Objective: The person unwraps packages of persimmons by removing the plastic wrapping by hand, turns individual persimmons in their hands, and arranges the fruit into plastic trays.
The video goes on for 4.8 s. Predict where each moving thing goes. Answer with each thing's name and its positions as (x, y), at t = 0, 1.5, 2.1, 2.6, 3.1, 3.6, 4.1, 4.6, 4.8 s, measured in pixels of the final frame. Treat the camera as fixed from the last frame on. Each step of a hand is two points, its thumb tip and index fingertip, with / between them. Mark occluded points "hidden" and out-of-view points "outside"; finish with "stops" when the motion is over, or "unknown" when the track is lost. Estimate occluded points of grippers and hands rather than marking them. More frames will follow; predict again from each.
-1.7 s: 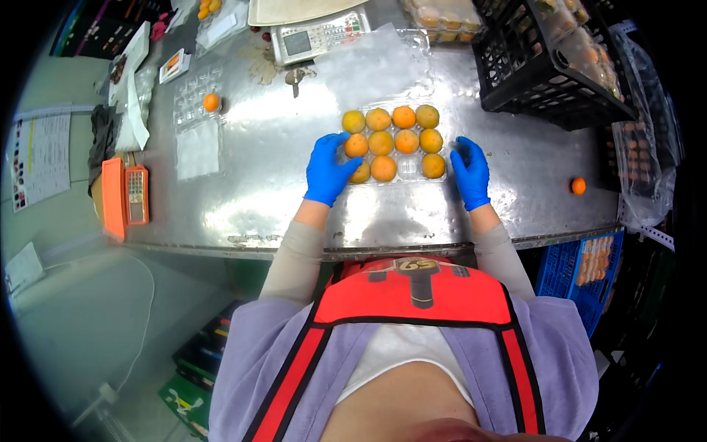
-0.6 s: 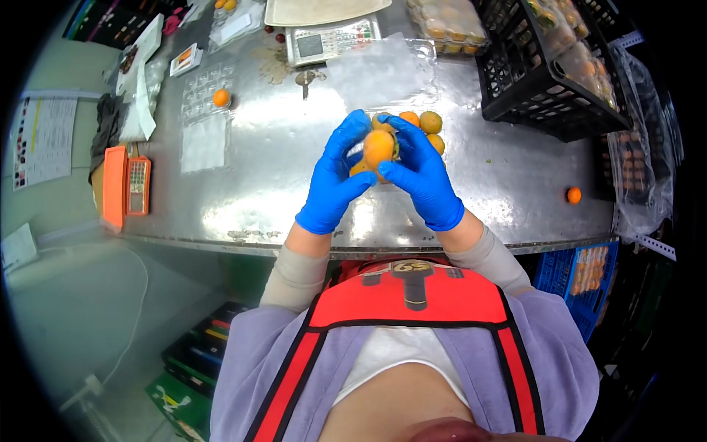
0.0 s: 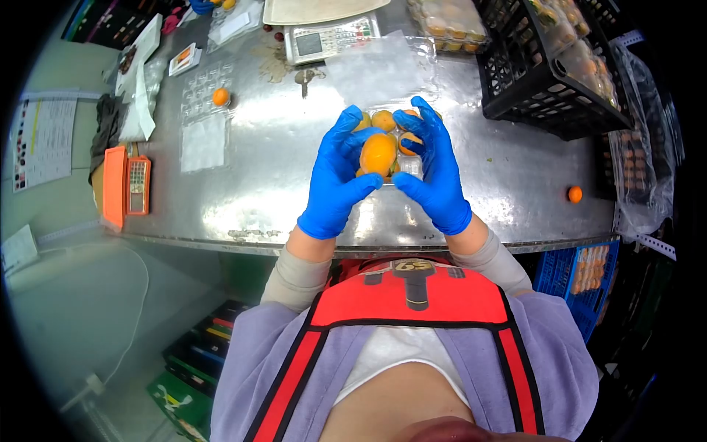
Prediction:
orange persimmon: (378, 155) (375, 158) (204, 107) stops
clear clamshell pack of persimmons: hidden hidden hidden hidden (589, 72) (578, 63) (576, 63) (579, 41) hidden
left hand: (384, 180)/(358, 115) (384, 180)/(363, 130) (212, 105)/(191, 106) (213, 106)/(195, 102) (209, 127)/(191, 121) (238, 186)/(218, 174) (268, 182)/(244, 167) (285, 195)/(259, 177) (320, 187)/(311, 163)
right hand: (389, 179)/(418, 107) (373, 176)/(397, 107) (454, 126)/(462, 102) (463, 131)/(472, 110) (623, 74)/(625, 65) (568, 80)/(558, 63) (559, 72)/(553, 46) (605, 50)/(608, 39) unknown

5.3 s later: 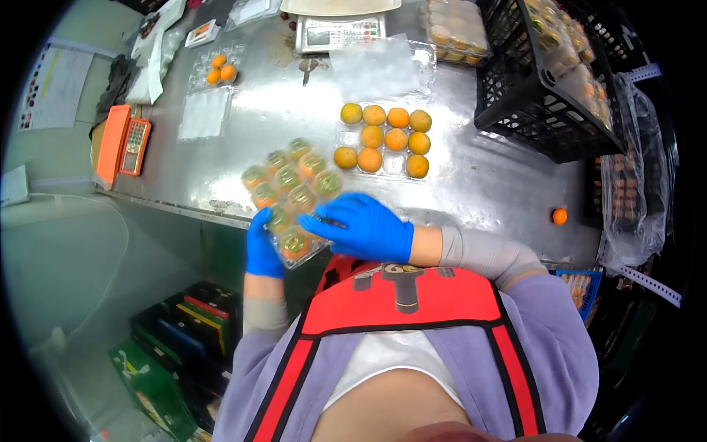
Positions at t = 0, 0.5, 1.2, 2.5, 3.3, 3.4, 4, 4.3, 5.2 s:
orange persimmon: (369, 160) (369, 160) (369, 160) (358, 152) (343, 148) (346, 149) (345, 146) (344, 142) (366, 142)
clear clamshell pack of persimmons: (292, 197) (281, 167) (284, 135) (277, 137) (277, 137) (277, 137) (277, 137) (277, 137) (289, 137)
open clear clamshell tray of persimmons: (384, 139) (384, 138) (405, 140) stops
left hand: (267, 210)/(286, 187) (258, 170)/(267, 150) (337, 153)/(327, 117) (359, 171)/(348, 125) (354, 165)/(326, 109) (355, 167)/(334, 114) (358, 164)/(341, 119) (356, 158)/(341, 118) (317, 173)/(295, 139)
right hand: (338, 244)/(309, 226) (403, 191)/(401, 179) (410, 181)/(416, 159) (384, 150)/(355, 167) (359, 152)/(359, 123) (353, 153)/(356, 119) (364, 127)/(348, 122) (381, 136)/(379, 120) (388, 163)/(385, 152)

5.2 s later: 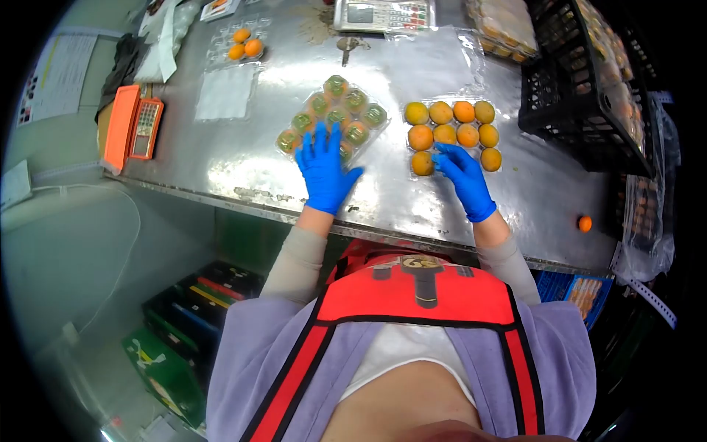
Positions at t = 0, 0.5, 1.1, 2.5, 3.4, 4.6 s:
clear clamshell pack of persimmons: (333, 124) (319, 118) (321, 117) (314, 138) (350, 152) (345, 151)
white foam liner sheet: hidden hidden (319, 116) (287, 102) (329, 140) (325, 84)
left hand: (361, 165)/(340, 128) (336, 160)/(322, 126) (284, 135)/(294, 133) (248, 88)/(249, 51) (305, 138)/(300, 123) (294, 175)/(284, 160)
right hand: (441, 162)/(437, 148) (355, 127)/(354, 119) (352, 123)/(366, 105) (356, 151)/(352, 156) (370, 130)/(366, 112) (378, 105)/(376, 88)

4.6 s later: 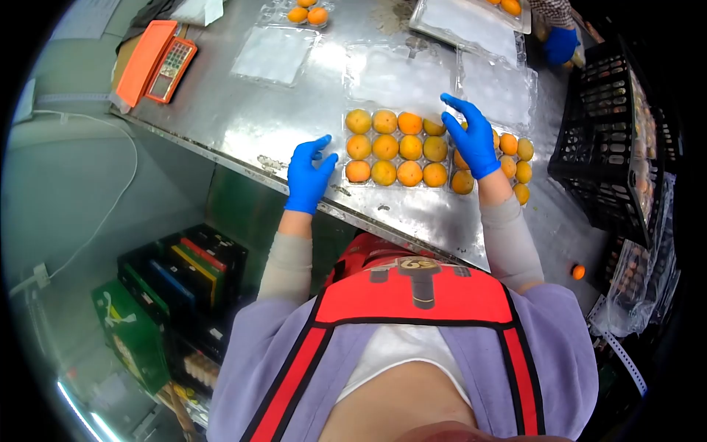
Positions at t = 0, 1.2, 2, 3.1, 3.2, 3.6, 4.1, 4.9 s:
orange persimmon: (358, 171) (416, 167) (358, 171) (358, 172) hidden hidden hidden hidden
orange persimmon: (410, 123) (410, 123) (409, 122) (425, 121) (423, 131) (409, 154) (410, 170) (422, 168)
left hand: (334, 159)/(327, 140) (407, 207)/(366, 135) (370, 185)/(356, 149) (365, 181)/(343, 145) (386, 177)/(368, 140) (409, 167)/(412, 136) (416, 194)/(407, 140) (428, 194)/(410, 121)
right hand: (445, 116)/(446, 98) (413, 198)/(442, 127) (422, 139)/(417, 127) (427, 136)/(437, 101) (424, 149)/(440, 111) (439, 178)/(458, 142) (429, 192)/(431, 136) (430, 201)/(459, 140)

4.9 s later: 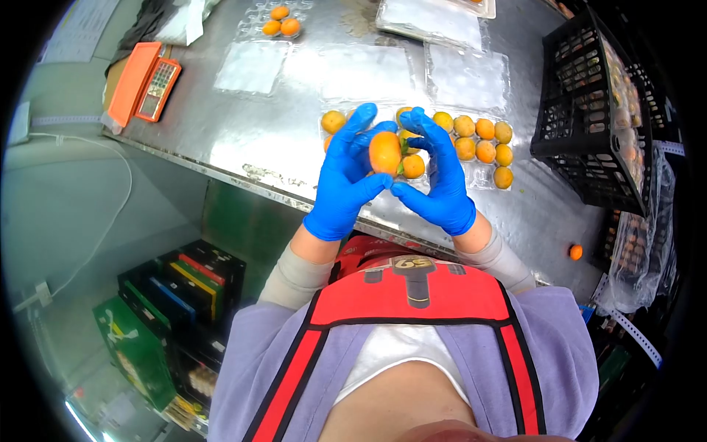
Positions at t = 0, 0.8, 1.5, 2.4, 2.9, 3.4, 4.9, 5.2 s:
orange persimmon: (485, 129) (485, 129) (485, 129) (485, 129) (485, 129) (485, 128) (448, 150) (447, 150)
orange persimmon: (386, 154) (394, 142) (381, 123) (294, 13) stops
left hand: (392, 177)/(369, 111) (400, 158)/(376, 98) (382, 145)/(378, 100) (301, 17)/(283, 7) (327, 20)/outside (387, 118)/(375, 78) (440, 122)/(441, 114) (454, 154)/(448, 120)
right hand: (396, 184)/(415, 120) (399, 157)/(409, 111) (386, 128)/(392, 94) (413, 110)/(416, 91) (474, 131)/(482, 114) (486, 137)/(484, 110) (452, 172)/(479, 110) (448, 174)/(477, 111)

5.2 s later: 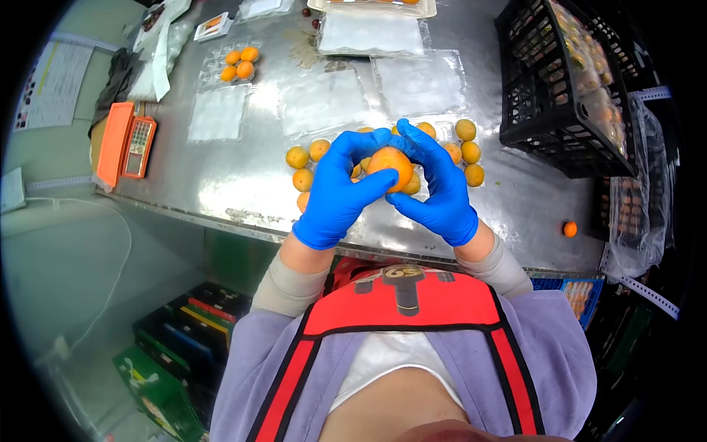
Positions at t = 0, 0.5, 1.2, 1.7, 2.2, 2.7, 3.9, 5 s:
orange persimmon: (390, 169) (388, 174) (380, 160) (393, 169) (442, 178) (647, 203) hidden hidden
left hand: (391, 174)/(383, 141) (359, 158)/(366, 145) (385, 181)/(370, 136) (387, 169)/(388, 146) (430, 166)/(440, 153) (429, 172)/(436, 172) (367, 184)/(365, 167) (379, 206)/(374, 181)
right hand: (392, 193)/(406, 126) (388, 204)/(408, 127) (385, 187)/(395, 132) (398, 188)/(403, 142) (444, 193)/(466, 157) (648, 211)/(646, 204) (453, 164)/(452, 141) (451, 141)/(450, 122)

